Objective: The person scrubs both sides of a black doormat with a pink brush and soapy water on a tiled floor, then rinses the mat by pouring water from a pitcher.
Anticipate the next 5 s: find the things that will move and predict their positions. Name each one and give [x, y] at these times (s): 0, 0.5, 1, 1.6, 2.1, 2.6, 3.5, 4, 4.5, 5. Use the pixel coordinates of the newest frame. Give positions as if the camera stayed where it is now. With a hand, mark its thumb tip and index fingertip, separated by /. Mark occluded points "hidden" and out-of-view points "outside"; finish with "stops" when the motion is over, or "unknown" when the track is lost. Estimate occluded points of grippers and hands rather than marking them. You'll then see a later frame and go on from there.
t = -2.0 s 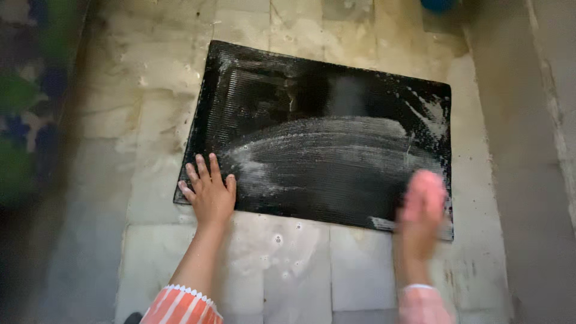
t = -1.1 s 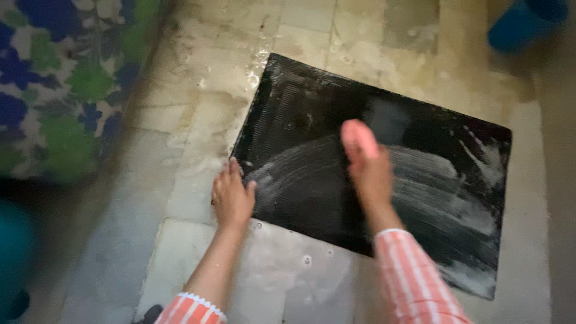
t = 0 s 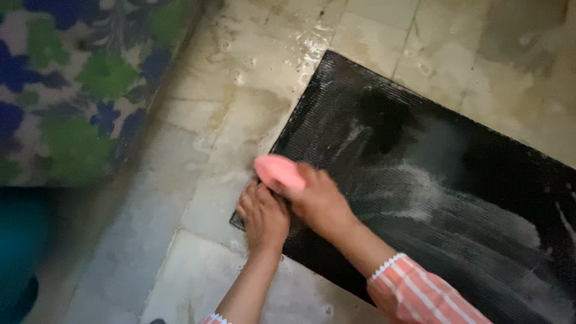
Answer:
pink scrub brush: [281, 174] [331, 64] [407, 129] [411, 181] outside [331, 128] [502, 244] outside [331, 254] outside
left hand: [278, 193]/[263, 180] [277, 190]/[266, 183] [280, 190]/[269, 180] [291, 195]/[290, 173] [294, 193]/[294, 170] [295, 195]/[293, 172] [296, 198]/[295, 176] [296, 206]/[296, 182] [284, 203]/[286, 179] [284, 201]/[273, 176]
right hand: [294, 188]/[284, 166] [326, 91]/[340, 72] [400, 163]/[416, 145] [399, 196]/[412, 187] outside [341, 142]/[353, 122] [487, 241]/[496, 222] outside/[546, 314] [331, 274]/[332, 246] outside

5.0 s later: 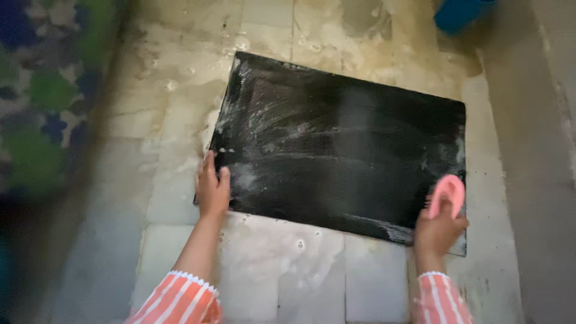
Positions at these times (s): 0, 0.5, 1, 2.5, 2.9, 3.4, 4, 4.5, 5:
black welcome doormat: [340, 148] [340, 148] [340, 148] outside [302, 90] [283, 108] [302, 137] [299, 146] [299, 146]
pink scrub brush: [447, 196] [213, 186] [418, 158] [336, 43] [261, 171] [356, 218] [276, 188] [305, 181] [296, 186]
left hand: [224, 170]/[210, 153] [185, 167]/[191, 155] [234, 173]/[215, 151] unknown
right hand: [430, 187]/[435, 177] [222, 200]/[221, 185] [400, 174]/[411, 161] [332, 64]/[363, 7] [247, 207]/[246, 180] [361, 245]/[352, 233] [279, 228]/[266, 201] [304, 194]/[299, 180] [299, 199]/[300, 178]

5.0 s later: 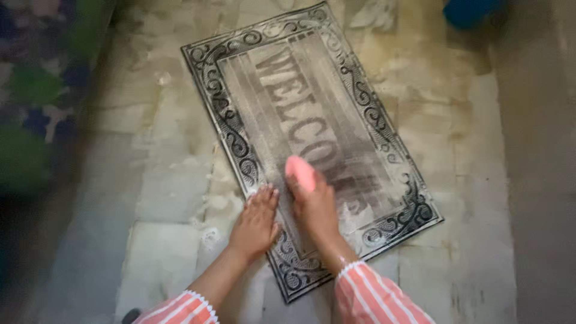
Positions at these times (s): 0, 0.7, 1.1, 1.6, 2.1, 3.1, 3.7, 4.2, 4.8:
pink scrub brush: [301, 176] [304, 206] [361, 178] [338, 182] stops
blue plastic mug: [470, 11] [470, 11] [470, 11] [470, 11] [470, 11] outside outside outside outside
left hand: [278, 222]/[274, 191] [268, 207]/[256, 180] [271, 204]/[260, 175] [308, 160]/[297, 130] [337, 135]/[328, 99] [341, 133]/[330, 98] [339, 132]/[329, 96] [341, 133]/[331, 97] [340, 127]/[329, 90]
right hand: [299, 187]/[300, 166] [307, 215]/[303, 197] [354, 186]/[356, 166] [363, 155]/[376, 131] [416, 101]/[427, 85] outside outside outside outside

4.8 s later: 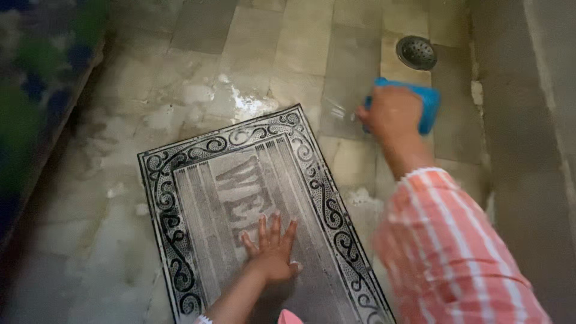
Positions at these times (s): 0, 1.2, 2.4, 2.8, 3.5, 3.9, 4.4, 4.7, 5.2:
blue plastic mug: [409, 105] [502, 202] stops
left hand: [301, 271]/[293, 219] [180, 308]/[175, 247] unknown
right hand: [364, 113]/[382, 100] [228, 312]/[224, 265] unknown

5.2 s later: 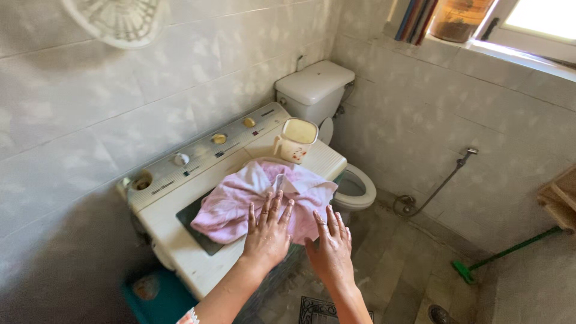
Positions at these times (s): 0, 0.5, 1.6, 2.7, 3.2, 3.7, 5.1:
cream plastic pitcher: [296, 140] [296, 140] [361, 244] outside outside outside outside
left hand: [289, 234]/[289, 199] [295, 171]/[297, 148] [341, 256]/[344, 255] outside outside outside outside
right hand: [307, 240]/[317, 209] [325, 199]/[334, 179] [388, 303]/[408, 279] outside outside outside outside

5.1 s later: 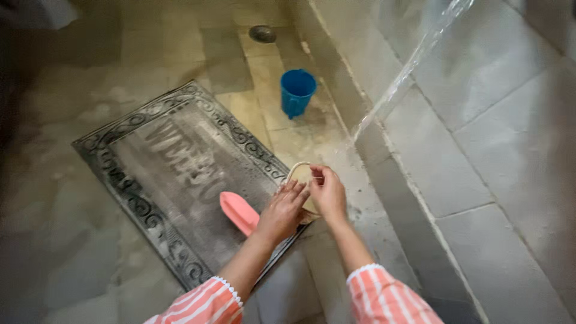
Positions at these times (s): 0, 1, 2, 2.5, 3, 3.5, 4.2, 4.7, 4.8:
black welcome doormat: [193, 176] [193, 176] [195, 181] [190, 176] [182, 157] stops
pink scrub brush: [239, 213] [239, 213] [239, 213] [239, 213] [239, 213] [204, 198] [170, 214] [155, 217] [168, 215]
cream plastic pitcher: [304, 189] [308, 185] [331, 169] [321, 175] [313, 164] stops
left hand: [299, 209]/[305, 190] [212, 232]/[194, 211] [256, 265]/[255, 251] [224, 264]/[230, 255] [196, 239]/[185, 227] [198, 240]/[174, 220] [187, 246]/[159, 227] [190, 245]/[151, 233] [189, 246]/[149, 233]
right hand: [311, 179]/[312, 170] [267, 186]/[275, 182] [328, 199]/[317, 197] [324, 206]/[317, 207] [279, 198]/[275, 188] [209, 211]/[213, 191] [172, 222]/[167, 213] [153, 219]/[147, 207] [162, 213]/[156, 203]

